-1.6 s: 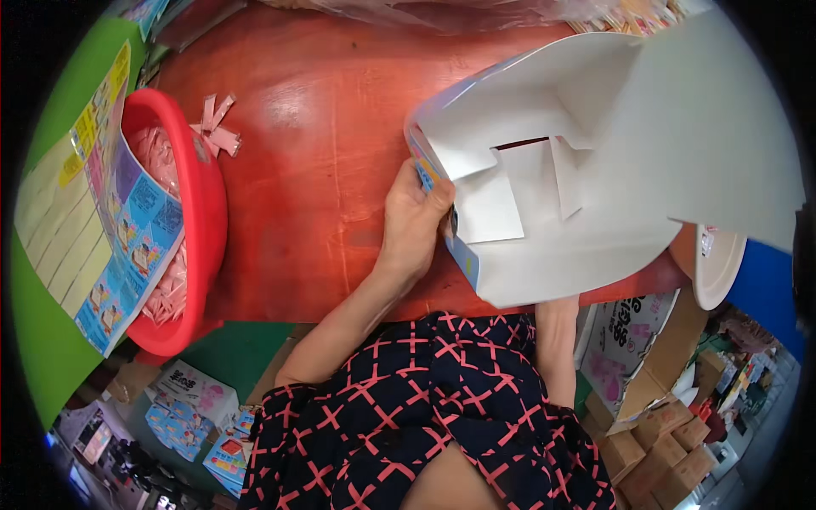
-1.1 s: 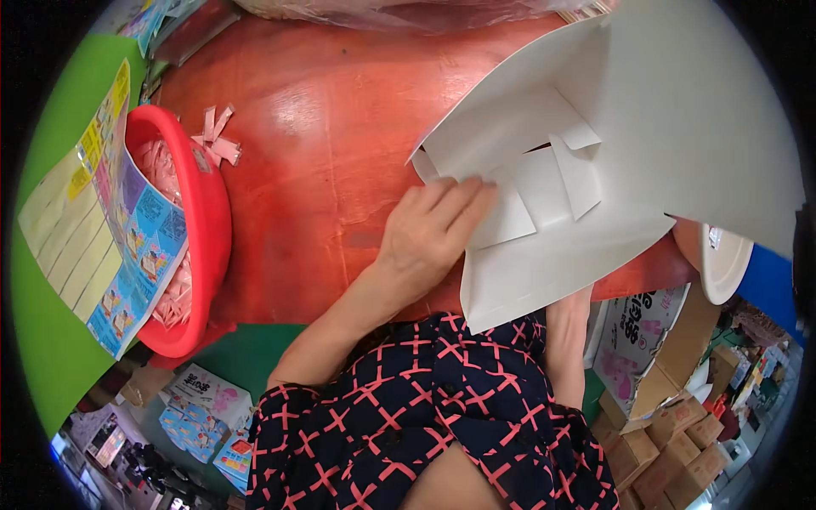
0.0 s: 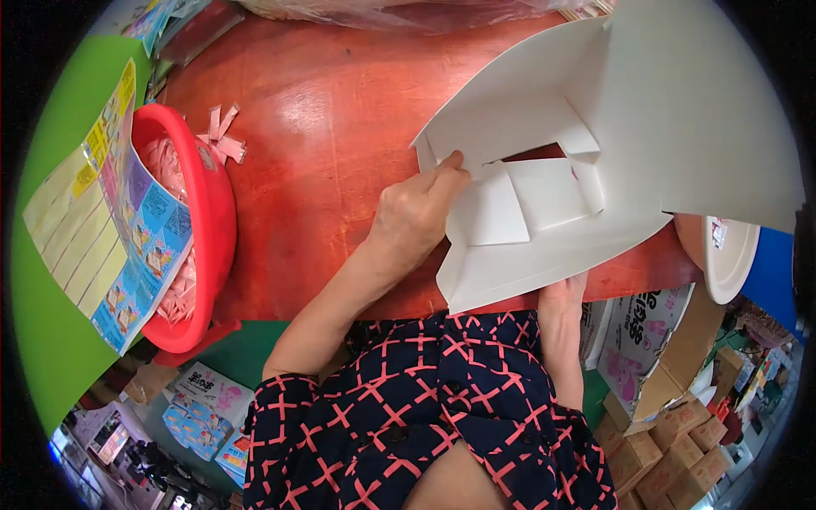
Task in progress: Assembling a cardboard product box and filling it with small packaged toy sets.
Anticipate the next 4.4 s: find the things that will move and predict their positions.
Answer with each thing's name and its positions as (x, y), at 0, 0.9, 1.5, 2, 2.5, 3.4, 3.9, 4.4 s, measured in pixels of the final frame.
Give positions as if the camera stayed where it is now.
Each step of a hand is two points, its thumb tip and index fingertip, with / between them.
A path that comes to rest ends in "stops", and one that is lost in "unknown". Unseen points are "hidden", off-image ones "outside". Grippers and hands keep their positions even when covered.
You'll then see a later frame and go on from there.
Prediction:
white cardboard display box with printed outside: (548, 172) (527, 163) (501, 162) (485, 166) (503, 160) (295, 135) stops
left hand: (443, 185)/(454, 177) (472, 219)/(493, 192) (486, 231)/(492, 188) (486, 230)/(484, 187) (460, 211)/(448, 173) (450, 248)/(464, 238) (588, 42)/(580, 18) (572, 109)/(556, 76)
right hand: (557, 225)/(549, 210) (577, 210)/(578, 197) (561, 165)/(569, 152) (546, 193)/(547, 178) (543, 183)/(531, 132) (566, 58)/(591, 22) outside (571, 84)/(593, 54)

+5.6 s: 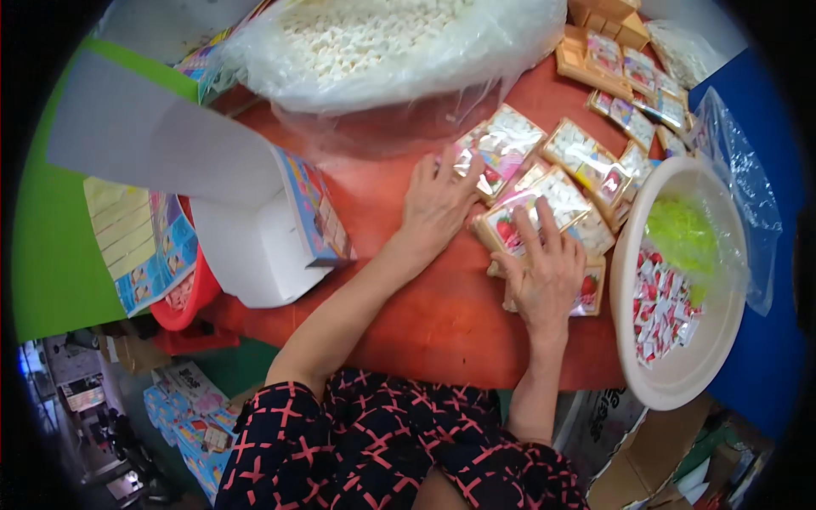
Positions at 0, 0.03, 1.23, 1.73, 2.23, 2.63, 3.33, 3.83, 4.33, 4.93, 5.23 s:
stack of tan candy tray packs: (495, 150) (488, 157) (413, 264) (419, 287) (420, 269) (522, 201) (438, 213) (425, 263) (430, 275) (425, 292) (395, 328)
candy tray pack with yellow label: (533, 210) (532, 210) (545, 248) (545, 248) (545, 248) (546, 249) (529, 245) hidden hidden hidden (421, 294)
candy tray pack with purple label: hidden hidden (500, 333) (401, 298) (401, 318) (515, 211) (424, 263) hidden hidden hidden hidden
candy tray pack with pink label: hidden hidden (538, 189) (538, 189) (538, 189) (538, 189) (448, 167) hidden hidden hidden hidden
left hand: (475, 196)/(479, 159) (464, 209)/(468, 171) (405, 266)/(386, 235) (407, 272)/(406, 248) (441, 318)/(439, 267) (525, 219)/(542, 170) (427, 262)/(424, 191) (417, 306)/(411, 224) (443, 324)/(416, 211) (440, 322)/(404, 252) (411, 324)/(392, 274)
right hand: (499, 254)/(522, 211) (500, 255)/(521, 211) (487, 338)/(532, 303) (411, 292)/(444, 253) (418, 306)/(437, 254) (559, 275)/(604, 273) (545, 263)/(588, 247) (484, 253)/(487, 225) (411, 368)/(477, 240) (411, 328)/(434, 268) (405, 326)/(415, 308)

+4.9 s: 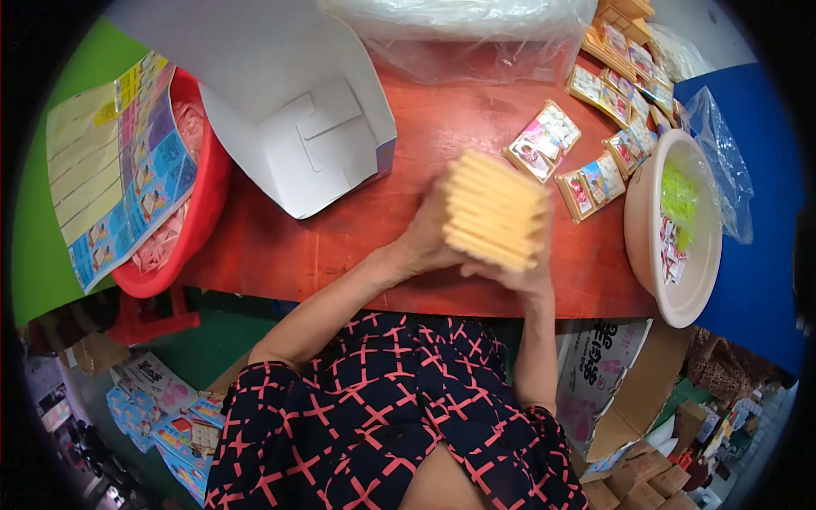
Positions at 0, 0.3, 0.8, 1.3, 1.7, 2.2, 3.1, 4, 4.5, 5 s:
stack of tan candy tray packs: (497, 210) (465, 250) (468, 264) (476, 269) (456, 271) (486, 241) (479, 256) stops
candy tray pack with yellow label: hidden (476, 219) (480, 236) (488, 236) (473, 225) (493, 182) (480, 185) (470, 182) (469, 179) (472, 167)
candy tray pack with purple label: hidden hidden (434, 286) (436, 284) (401, 284) (398, 250) stops
left hand: (490, 250)/(475, 169) (463, 252)/(453, 195) (463, 256)/(468, 215) (457, 262)/(466, 214) (417, 253)/(435, 209) (413, 209)/(427, 169) (466, 178)/(466, 145) (467, 177)/(451, 138) (464, 179)/(452, 149) (449, 169)/(453, 154)
right hand: (460, 258)/(495, 192) (456, 256)/(495, 224) (470, 260)/(496, 230) (470, 262)/(506, 226) (477, 248)/(491, 227) (513, 230)/(507, 182) (498, 210)/(494, 165) (480, 207)/(478, 152) (487, 177)/(481, 164) (485, 174)/(486, 169)

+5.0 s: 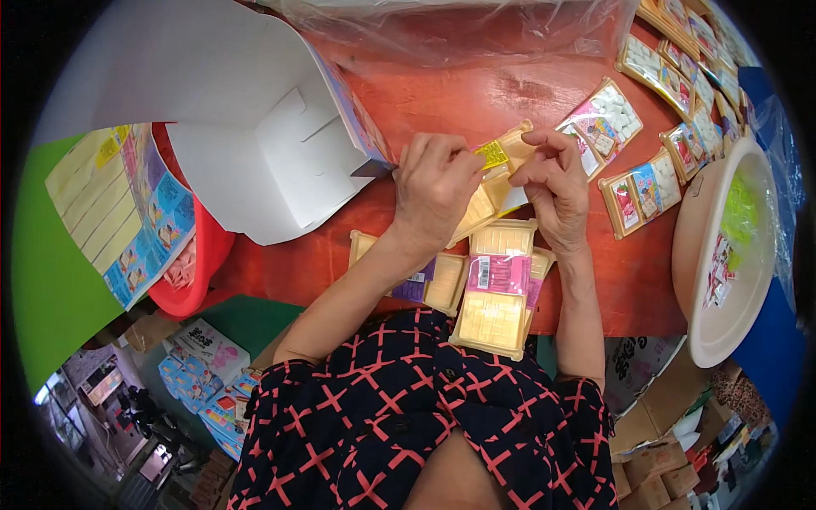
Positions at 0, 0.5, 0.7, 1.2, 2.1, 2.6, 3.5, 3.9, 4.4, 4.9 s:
stack of tan candy tray packs: (497, 291) (497, 291) (497, 291) (497, 291) (497, 291) (496, 296) (573, 287) (491, 286) (573, 299) (527, 355)
candy tray pack with yellow label: (495, 181) (494, 187) (490, 187) (484, 189) (506, 190) (498, 202) (498, 202) (498, 202) (498, 202) (513, 189)
candy tray pack with purple label: (412, 275) (412, 275) (412, 275) (412, 275) (412, 275) (412, 264) (432, 227) (459, 250) (484, 248) (501, 311)
left hand: (473, 172)/(475, 158) (479, 192)/(484, 177) (479, 207)/(485, 193) (478, 207)/(478, 191) (475, 196)/(489, 182) (397, 313)/(400, 262) (419, 248)/(427, 217) (454, 279)/(476, 231) (465, 250)/(487, 227) (512, 213)/(496, 156)
right hand: (516, 179)/(514, 176) (510, 177)/(508, 169) (508, 179)/(506, 167) (506, 174)/(495, 136) (593, 186)/(595, 174) (550, 327)/(514, 298) (572, 261)/(591, 218) (522, 253)/(521, 206) (612, 284)/(597, 245) (542, 365)/(558, 303)

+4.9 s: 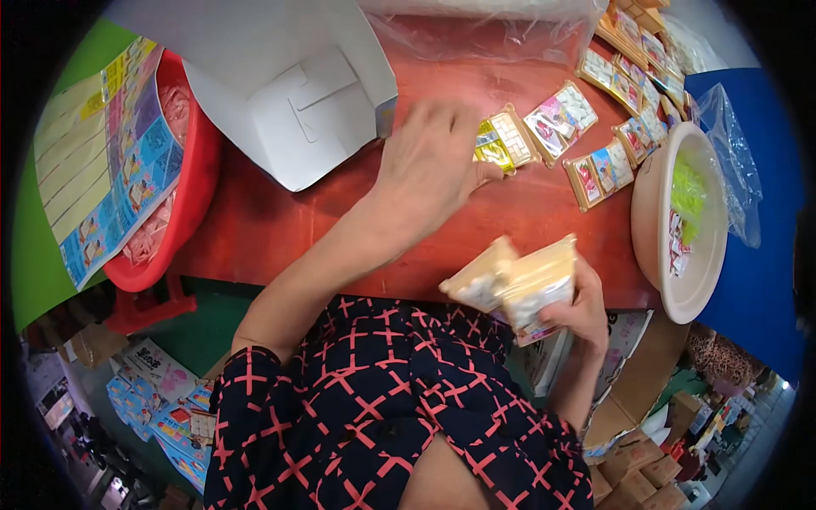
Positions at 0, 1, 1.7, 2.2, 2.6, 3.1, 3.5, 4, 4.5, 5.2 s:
stack of tan candy tray packs: (529, 287) (571, 255) (530, 192) (538, 202) (521, 163) (514, 210) (530, 165) (523, 119) stops
candy tray pack with yellow label: (497, 144) (459, 208) (445, 192) (454, 177) (511, 189) (513, 252) (532, 205) (544, 139) (544, 139) (554, 165)
candy tray pack with purple label: (482, 278) (535, 248) hidden hidden hidden hidden hidden hidden hidden hidden
candy tray pack with pink label: (414, 155) (414, 155) (414, 155) (414, 155) (503, 112) hidden hidden hidden hidden hidden
left hand: (492, 175)/(476, 127) (447, 179)/(483, 166) (443, 208)/(412, 171) (454, 181)/(448, 154) (512, 221)/(461, 118) (500, 233)/(481, 136) (503, 228)/(490, 121) (523, 144)/(485, 106) (521, 134)/(482, 96) (531, 147)/(491, 97)
right hand: (532, 322)/(535, 267) (583, 261)/(580, 233) (529, 176)/(528, 157) (538, 187)/(541, 160) (509, 241)/(520, 157) (503, 227)/(514, 191) (479, 226)/(489, 183) (540, 182)/(560, 138) (553, 175)/(564, 146) (564, 195)/(575, 153)

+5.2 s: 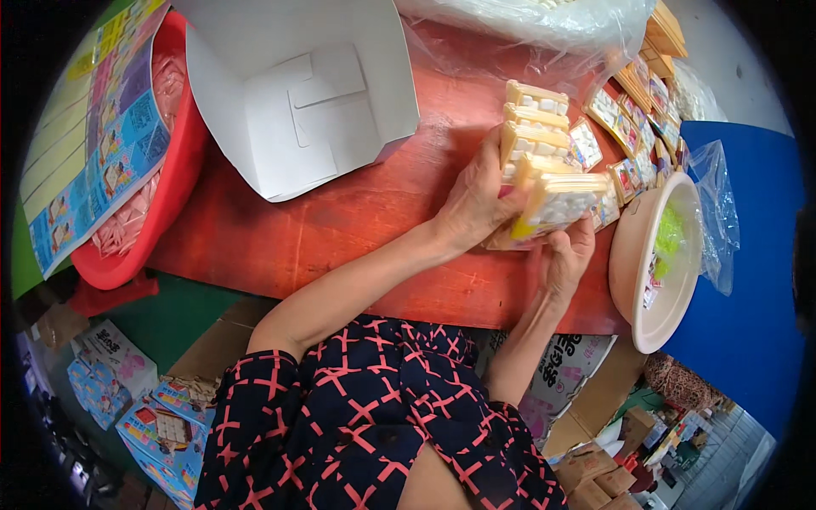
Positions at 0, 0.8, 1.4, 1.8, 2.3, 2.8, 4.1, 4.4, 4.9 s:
white cardboard display box with printed outside: (303, 96) (303, 96) (303, 96) (303, 96) (303, 96) (303, 96) (302, 80) (434, 140) (481, 192)
stack of tan candy tray packs: (542, 163) (498, 158) (540, 177) (546, 214) (527, 236) (585, 247) (591, 259) (638, 271) (528, 141)
candy tray pack with yellow label: (558, 207) (585, 265) (534, 225) (533, 250) (513, 276) (570, 281) (594, 292) (582, 257) (520, 132)
left hand: (542, 187)/(508, 126) (494, 172)/(477, 124) (526, 222)/(497, 135) (517, 274)/(513, 159) (502, 276)/(509, 183) (556, 309)/(587, 217) (389, 171)/(382, 145) (426, 263)/(438, 247) (431, 244)/(450, 175)
right hand: (562, 235)/(575, 193) (580, 283)/(584, 258) (527, 235)/(560, 206) (509, 255)/(567, 197) (482, 268)/(497, 234) (565, 284)/(558, 211) (581, 306)/(583, 225) (631, 335)/(633, 233) (542, 190)/(533, 160)

